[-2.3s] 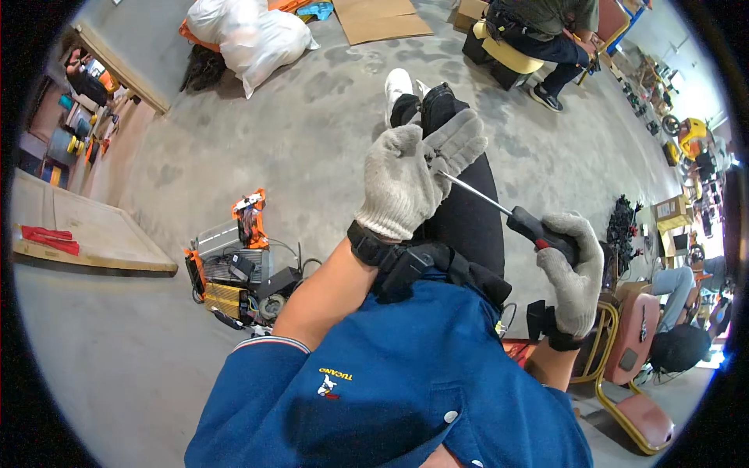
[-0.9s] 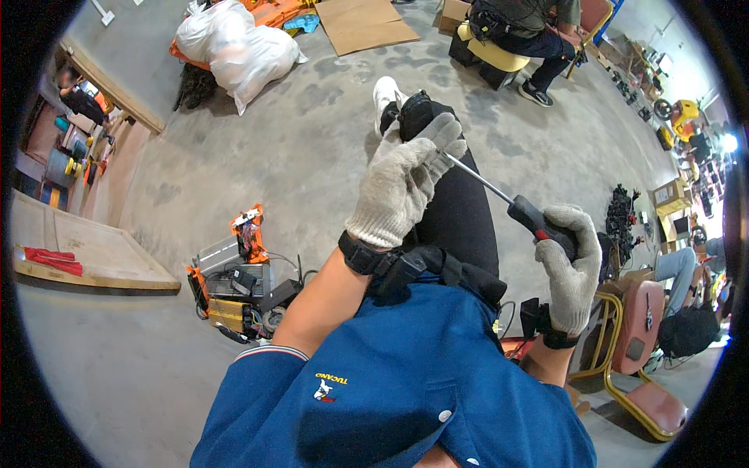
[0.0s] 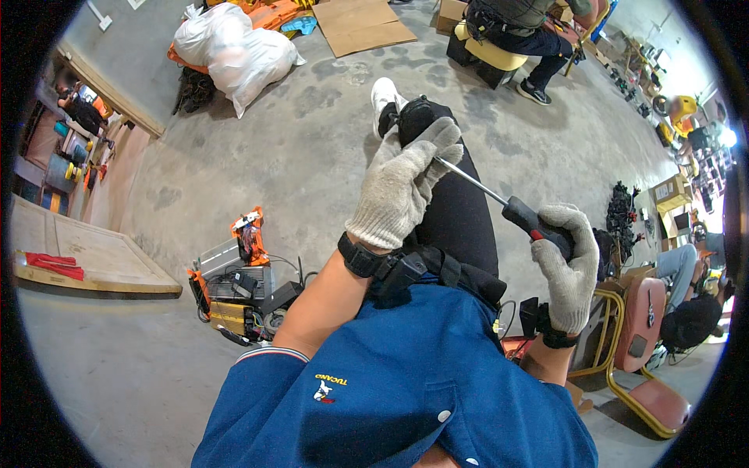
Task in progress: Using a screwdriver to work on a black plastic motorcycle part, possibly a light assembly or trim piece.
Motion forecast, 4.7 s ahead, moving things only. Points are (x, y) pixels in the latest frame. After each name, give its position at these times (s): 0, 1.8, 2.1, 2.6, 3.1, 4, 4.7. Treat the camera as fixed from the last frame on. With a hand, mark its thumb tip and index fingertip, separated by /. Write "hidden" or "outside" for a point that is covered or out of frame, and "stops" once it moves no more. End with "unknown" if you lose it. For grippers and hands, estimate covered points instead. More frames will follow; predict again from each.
black and red screwdriver: (516, 211) (515, 213) (515, 208) (520, 210) (520, 210) (517, 209) (504, 186)
right hand: (534, 248)/(545, 219) (535, 236)/(547, 218) (538, 234)/(548, 215) (543, 234)/(554, 216) (543, 236)/(554, 218) (536, 243)/(551, 219) (523, 225)/(539, 200)

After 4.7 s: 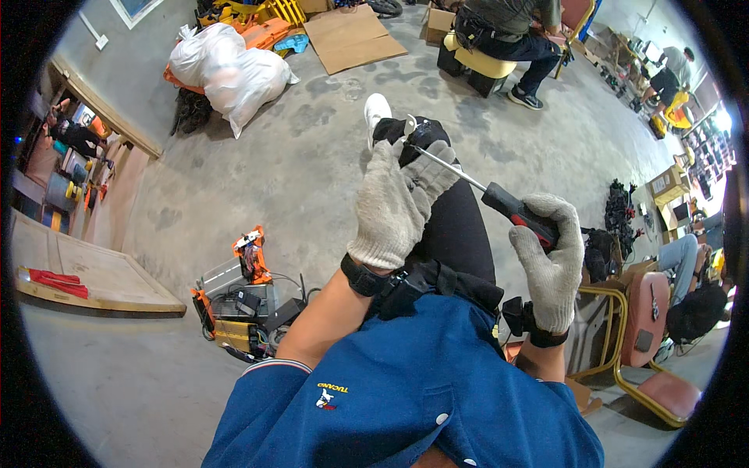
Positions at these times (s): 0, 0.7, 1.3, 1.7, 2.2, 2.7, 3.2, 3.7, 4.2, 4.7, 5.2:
black and red screwdriver: (495, 195) (490, 197) (478, 201) (477, 201) (466, 203) (460, 200) (459, 201) (460, 199) (461, 199) (469, 202) (472, 201)
black plastic part with metal bracket: (415, 142) (412, 142) (407, 142) (406, 141) (401, 143) (395, 144) (397, 145) (397, 147) (400, 147) (407, 148) (409, 148)
left hand: (379, 143)/(417, 135) (381, 145)/(416, 133) (387, 149)/(406, 133) (389, 150)/(403, 135) (380, 152)/(397, 135) (375, 152)/(391, 136) (376, 154)/(392, 138) (377, 156)/(395, 143) (383, 156)/(397, 141) (395, 157)/(407, 144) (391, 158)/(404, 141)
right hand: (515, 231)/(530, 206) (510, 236)/(528, 210) (503, 229)/(516, 205) (503, 225)/(518, 201) (491, 230)/(510, 205) (479, 236)/(509, 200) (477, 234)/(502, 204) (479, 233)/(508, 199) (486, 224)/(510, 199) (490, 230)/(514, 202) (499, 224)/(522, 197)

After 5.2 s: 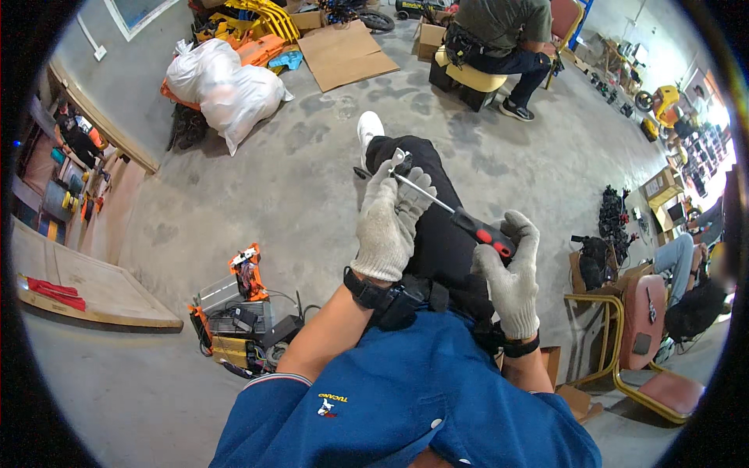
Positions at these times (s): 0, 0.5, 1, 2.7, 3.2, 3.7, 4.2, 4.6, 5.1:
black and red screwdriver: (462, 219) (461, 220) (462, 220) (476, 167) (489, 149) (469, 153) (490, 149) (495, 151) (475, 148)
black plastic part with metal bracket: (400, 168) (402, 167) (403, 166) (452, 170) (460, 157) (445, 163) (459, 155) (464, 157) (449, 152)
left hand: (383, 178)/(395, 161) (385, 179)/(396, 163) (387, 178)/(397, 159) (377, 190)/(402, 174) (402, 192)/(437, 204) (404, 173)/(449, 187) (398, 181)/(440, 201) (379, 176)/(423, 190) (394, 167)/(452, 194)
right hand: (489, 240)/(511, 212) (486, 246)/(499, 220) (491, 237)/(502, 215) (446, 199)/(440, 187) (464, 168)/(453, 162) (458, 171)/(437, 163) (468, 170)/(456, 151) (471, 173)/(460, 149) (457, 170)/(439, 156)

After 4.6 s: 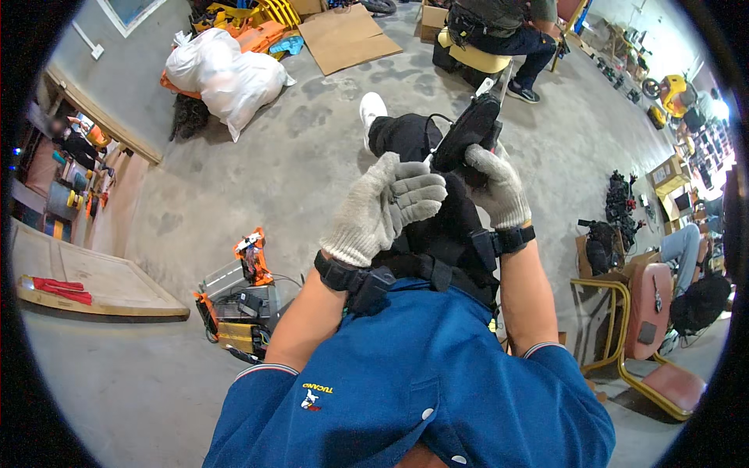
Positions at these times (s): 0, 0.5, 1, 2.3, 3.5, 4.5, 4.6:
black and red screwdriver: (497, 126) (477, 123) (469, 125) (499, 135) (487, 147) (491, 209) (488, 209)
black plastic part with metal bracket: (466, 133) (450, 128) (440, 142) (449, 156) (432, 156) (413, 144) (413, 143)
left hand: (378, 152)/(424, 167) (394, 143)/(455, 170) (397, 145)/(446, 165) (404, 151)/(442, 164) (395, 153)/(412, 147) (368, 145)/(400, 140) (368, 145)/(400, 140)
right hand: (474, 149)/(462, 125) (458, 145)/(440, 132) (443, 160)/(430, 140) (484, 141)/(474, 132) (474, 150)/(467, 140) (525, 234)/(534, 202) (519, 234)/(529, 204)

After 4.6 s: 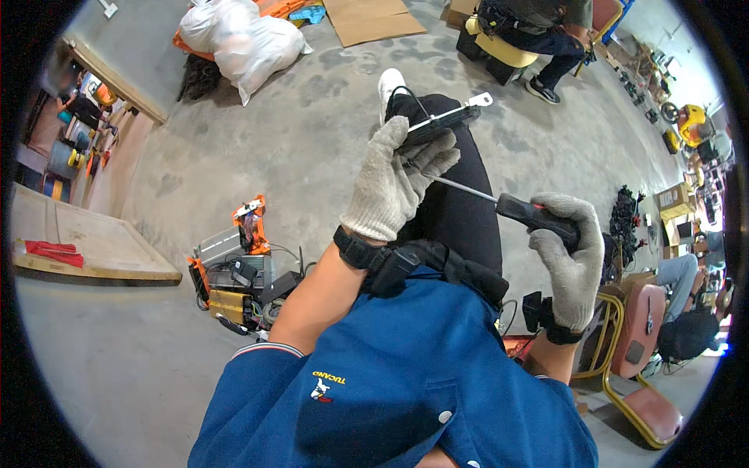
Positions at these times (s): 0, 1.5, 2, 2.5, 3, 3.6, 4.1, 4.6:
black plastic part with metal bracket: (438, 125) (444, 133) (434, 131) (436, 133) (435, 134) (430, 136) (420, 133) (433, 134)
right hand: (536, 237)/(551, 207) (526, 228)/(540, 197) (528, 235)/(540, 202) (536, 221)/(544, 197) (542, 214)/(550, 195) (529, 234)/(541, 206) (542, 240)/(550, 212) (529, 235)/(543, 205)

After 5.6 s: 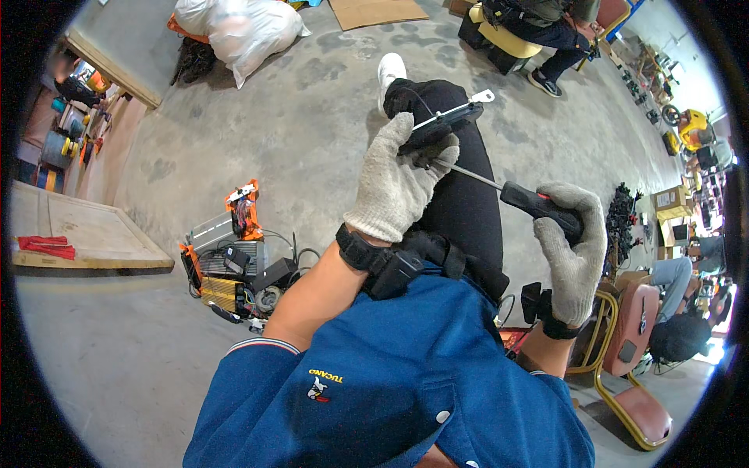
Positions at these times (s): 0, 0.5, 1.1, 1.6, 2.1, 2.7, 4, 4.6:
black and red screwdriver: (513, 194) (511, 199) (511, 209) stops
right hand: (538, 224)/(554, 196) (538, 230)/(555, 204) (534, 239)/(553, 214) (530, 239)/(551, 214) (535, 238)/(554, 213) (533, 239)/(553, 214) (529, 241)/(549, 215) (536, 241)/(553, 214)

